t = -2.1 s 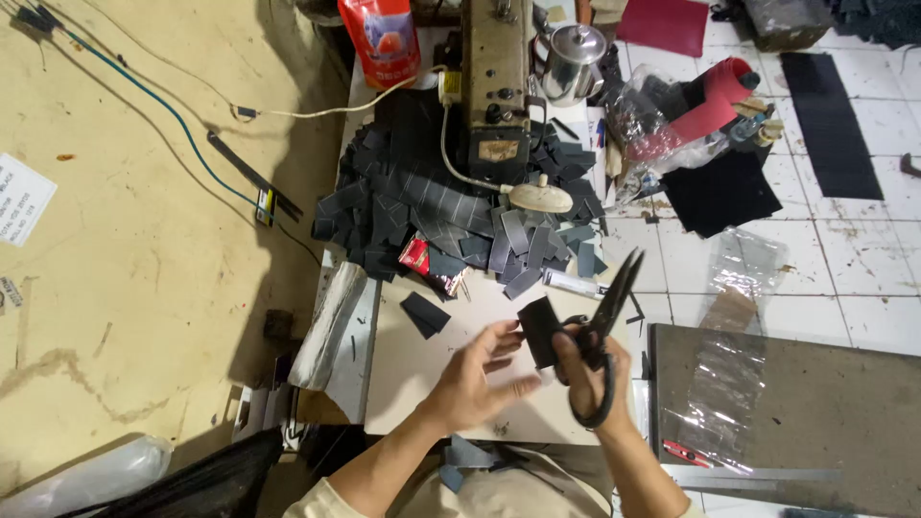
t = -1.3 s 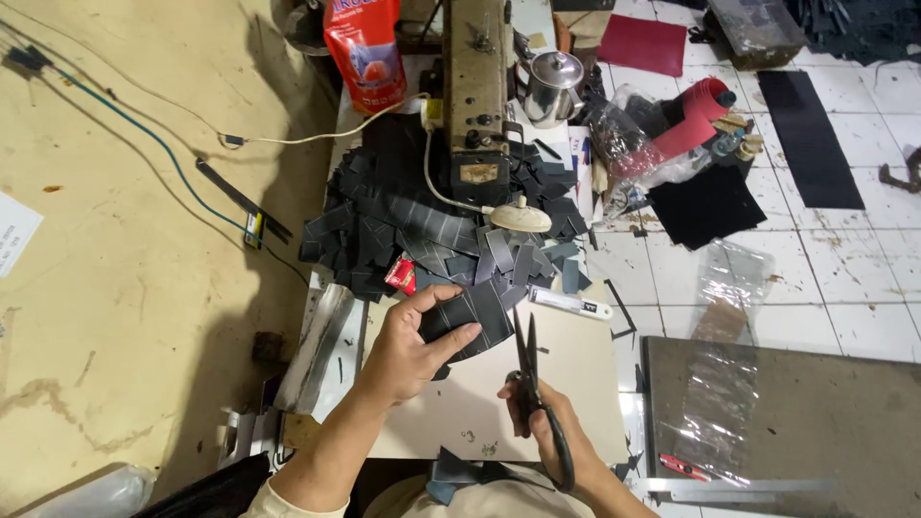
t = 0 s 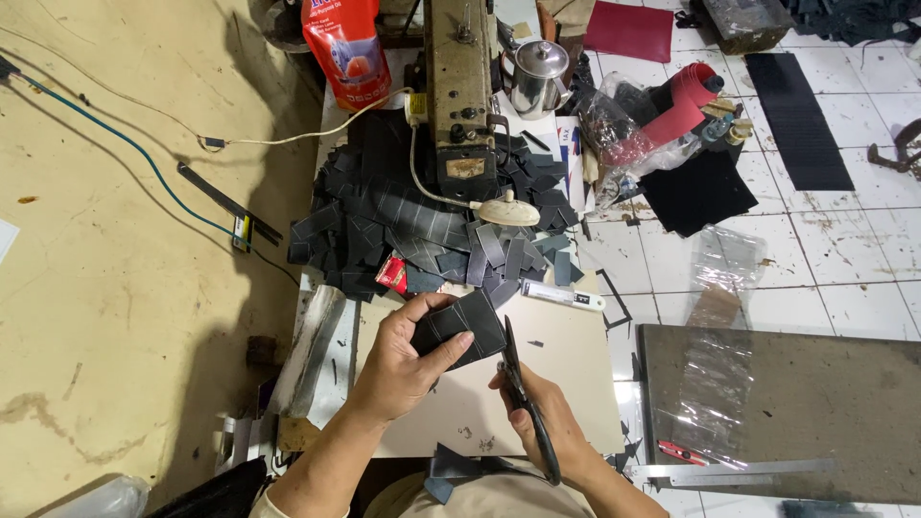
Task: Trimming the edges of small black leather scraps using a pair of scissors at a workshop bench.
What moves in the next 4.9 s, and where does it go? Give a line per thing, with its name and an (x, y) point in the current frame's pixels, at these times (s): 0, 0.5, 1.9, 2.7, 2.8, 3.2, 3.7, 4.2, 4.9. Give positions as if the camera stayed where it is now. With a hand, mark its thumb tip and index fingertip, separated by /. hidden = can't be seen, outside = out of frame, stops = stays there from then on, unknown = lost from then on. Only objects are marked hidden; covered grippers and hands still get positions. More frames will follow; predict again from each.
large black scissors: (518, 388) (516, 386) (525, 395) (529, 395) (541, 380) (562, 346) (536, 369) (533, 383) (512, 393)
black leather strip with marked lines: (463, 328) (464, 331) (480, 355) (479, 368) (477, 368) (492, 351) (466, 307) (496, 300) (505, 305)
left hand: (468, 336)/(468, 308) (471, 339)/(469, 312) (475, 343)/(472, 342) (480, 349)/(471, 361) (479, 351)/(474, 353) (432, 315)/(469, 292) (470, 319)/(426, 255) (469, 317)/(434, 246) (485, 338)/(477, 294)
right hand: (519, 410)/(493, 392) (522, 415)/(503, 412) (530, 414)/(508, 417) (535, 414)/(514, 418) (554, 398)/(519, 402) (525, 351)/(528, 358) (530, 376)/(507, 387) (537, 402)/(507, 412) (516, 413)/(488, 399)

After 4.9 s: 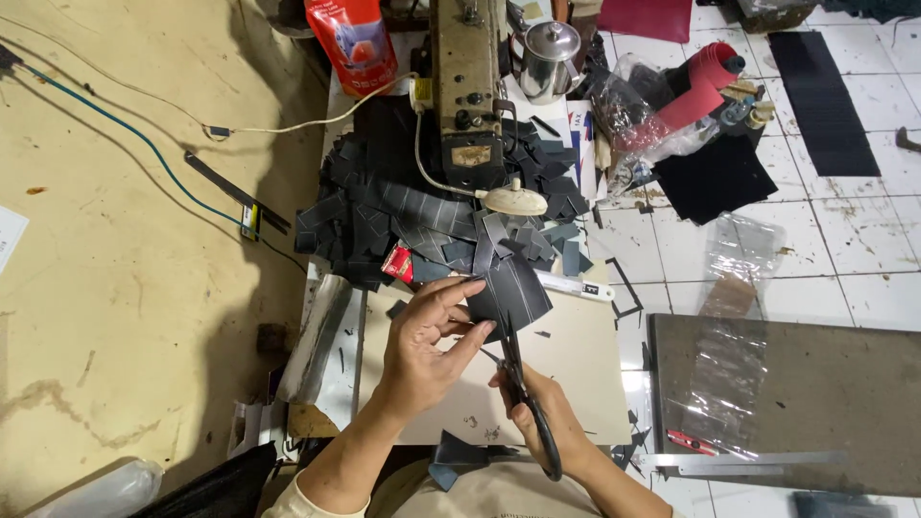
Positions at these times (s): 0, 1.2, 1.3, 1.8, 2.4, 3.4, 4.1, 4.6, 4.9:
black leather strip with marked lines: (509, 296) (513, 294) (514, 293) (523, 306) (535, 321) hidden (487, 318) stops
small black leather piece: hidden hidden hidden hidden hidden (503, 343) (474, 349) (475, 354) (482, 356)
left hand: (489, 330)/(481, 285) (493, 335)/(485, 292) (493, 337)/(485, 293) (499, 346)/(490, 304) (504, 356)/(502, 318) (506, 364)/(507, 325) (470, 357)/(494, 345) (473, 359)/(498, 350) (478, 362)/(505, 355)
right hand: (519, 407)/(492, 391) (523, 405)/(502, 409) (522, 405)/(504, 409) (529, 410)/(506, 411) (529, 406)/(508, 402) (526, 398)/(513, 411) (534, 412)/(508, 409) (539, 415)/(516, 418) (540, 419)/(520, 425)

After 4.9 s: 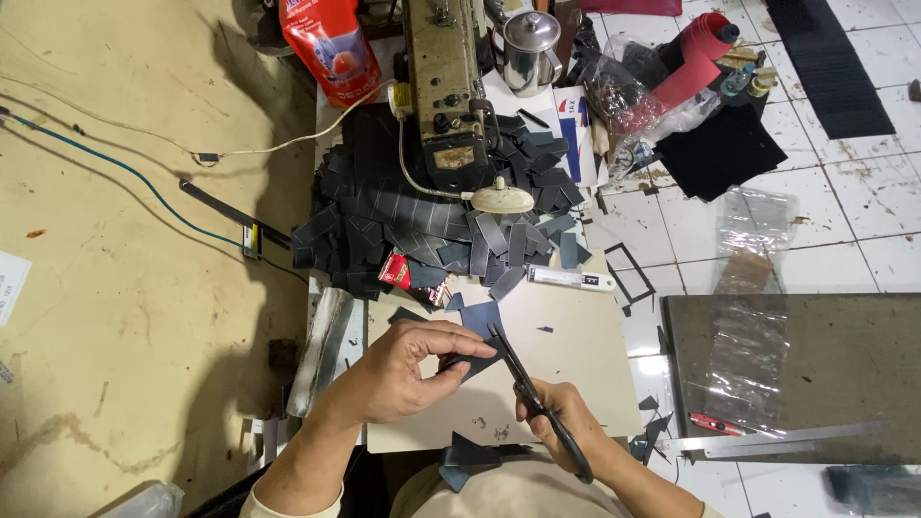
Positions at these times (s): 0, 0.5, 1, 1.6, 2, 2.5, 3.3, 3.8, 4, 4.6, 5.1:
large black scissors: (528, 391) (567, 366) (572, 366) (558, 347) (549, 334) (518, 387) (521, 381) (522, 379) (522, 379) (526, 382) (529, 382)
black leather strip with marked lines: (479, 317) (479, 317) (485, 326) (514, 366) (501, 350) (461, 320) (466, 320) (468, 319) (469, 321) (478, 336) (479, 338)
small black leather piece: (472, 358) (495, 277) hidden hidden hidden hidden hidden hidden hidden hidden hidden
left hand: (470, 365)/(496, 355) (482, 300)/(480, 256) (489, 354)/(472, 310) (509, 360)/(492, 359) (498, 361)/(498, 333) (480, 343)/(471, 322) (485, 345)/(475, 321) (485, 347)/(477, 321) (486, 347)/(477, 321) (493, 362)/(486, 336) (494, 363)/(487, 338)
right hand: (538, 417)/(523, 422) (578, 384)/(547, 404) (580, 374)/(550, 396) (521, 352)/(539, 377) (513, 340)/(524, 365) (529, 417)/(492, 395) (531, 410)/(495, 391) (530, 410)/(508, 406) (528, 413)/(509, 409) (534, 408)/(512, 402) (533, 406)/(516, 407)

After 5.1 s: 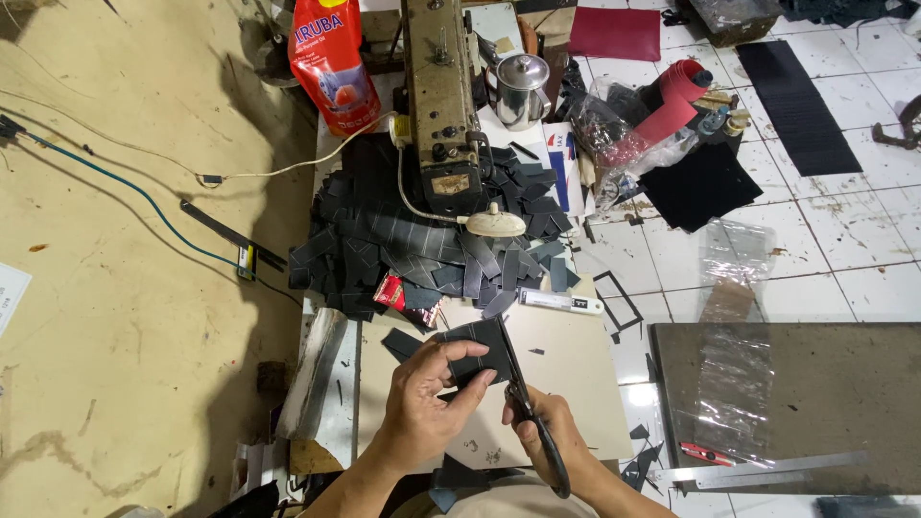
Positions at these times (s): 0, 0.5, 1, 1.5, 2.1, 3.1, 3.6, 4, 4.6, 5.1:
large black scissors: (522, 400) (526, 399) (547, 370) (562, 352) (511, 407) (507, 402) (509, 401) (512, 403) (517, 405) (521, 408)
black leather strip with marked lines: (476, 351) (482, 361) (488, 413) (504, 339) (484, 326) (489, 332) (488, 330) (487, 331) (501, 349) (506, 355)
left hand: (489, 378)/(483, 353) (495, 387)/(490, 361) (490, 425)/(511, 399) (484, 371)/(436, 311) (464, 349)/(461, 328) (468, 355)/(464, 335) (471, 358)/(465, 336) (473, 361)/(468, 337) (484, 380)/(482, 353) (490, 381)/(490, 356)
right hand: (526, 422)/(510, 426) (530, 420)/(509, 420) (523, 386)/(521, 398) (520, 353)/(522, 380) (521, 435)/(496, 432) (514, 427)/(492, 423) (516, 432)/(501, 431) (516, 432)/(506, 438) (522, 432)/(505, 429) (528, 431)/(509, 432)

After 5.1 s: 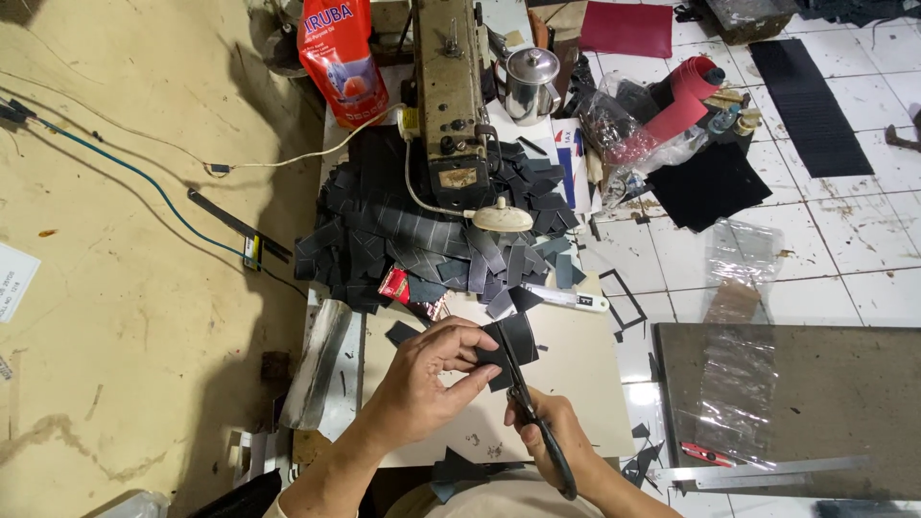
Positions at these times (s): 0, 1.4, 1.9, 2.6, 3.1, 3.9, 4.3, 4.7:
large black scissors: (524, 403) (571, 369) (569, 370) (544, 371) (529, 341) (533, 348) (511, 382) (510, 386)
black leather strip with marked lines: (509, 350) (453, 352) (455, 353) (465, 349) (478, 379) (482, 325) (466, 304) (477, 311)
left hand: (494, 375)/(494, 349) (477, 285)/(457, 254) (461, 361)/(444, 331) (479, 359)/(474, 337) (465, 377)/(481, 386) (478, 341)/(465, 307) (471, 332)/(459, 296) (483, 343)/(467, 306)
right hand: (530, 426)/(511, 426) (583, 370)/(545, 395) (574, 367)/(543, 394) (526, 372)/(515, 391) (498, 343)/(496, 362) (495, 351)/(510, 381) (519, 398)/(484, 395) (511, 408)/(485, 392)

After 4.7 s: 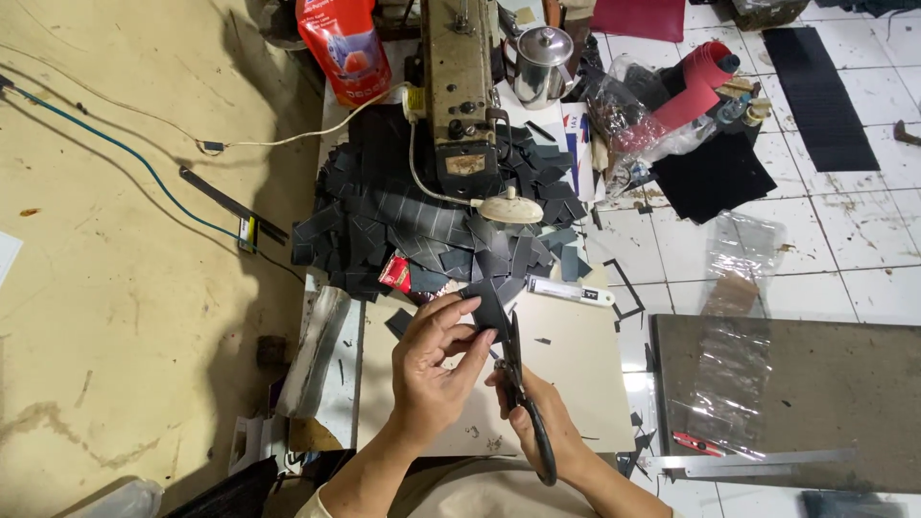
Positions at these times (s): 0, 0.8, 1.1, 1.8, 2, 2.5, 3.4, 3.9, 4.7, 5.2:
large black scissors: (517, 384) (518, 384) (519, 384) (522, 386) (528, 384) (528, 386) (531, 389) (532, 393) (541, 384) (532, 390)
black leather strip with marked lines: (488, 309) (488, 311) (488, 312) (497, 318) (506, 331) (507, 335) (493, 345) (476, 355) (521, 370) (471, 355)
left hand: (490, 340)/(476, 302) (495, 340)/(478, 305) (495, 340)/(477, 305) (499, 348)/(483, 310) (507, 361)/(495, 321) (506, 364)/(497, 324) (485, 371)/(488, 335) (464, 365)/(492, 339) (506, 389)/(515, 353) (473, 358)/(489, 341)
right hand: (519, 408)/(490, 388) (524, 408)/(498, 400) (523, 411)/(504, 410) (524, 409)/(508, 414) (532, 404)/(507, 400) (530, 406)/(513, 412) (550, 412)/(508, 411) (547, 422)/(507, 413) (543, 409)/(511, 396) (545, 421)/(513, 405)

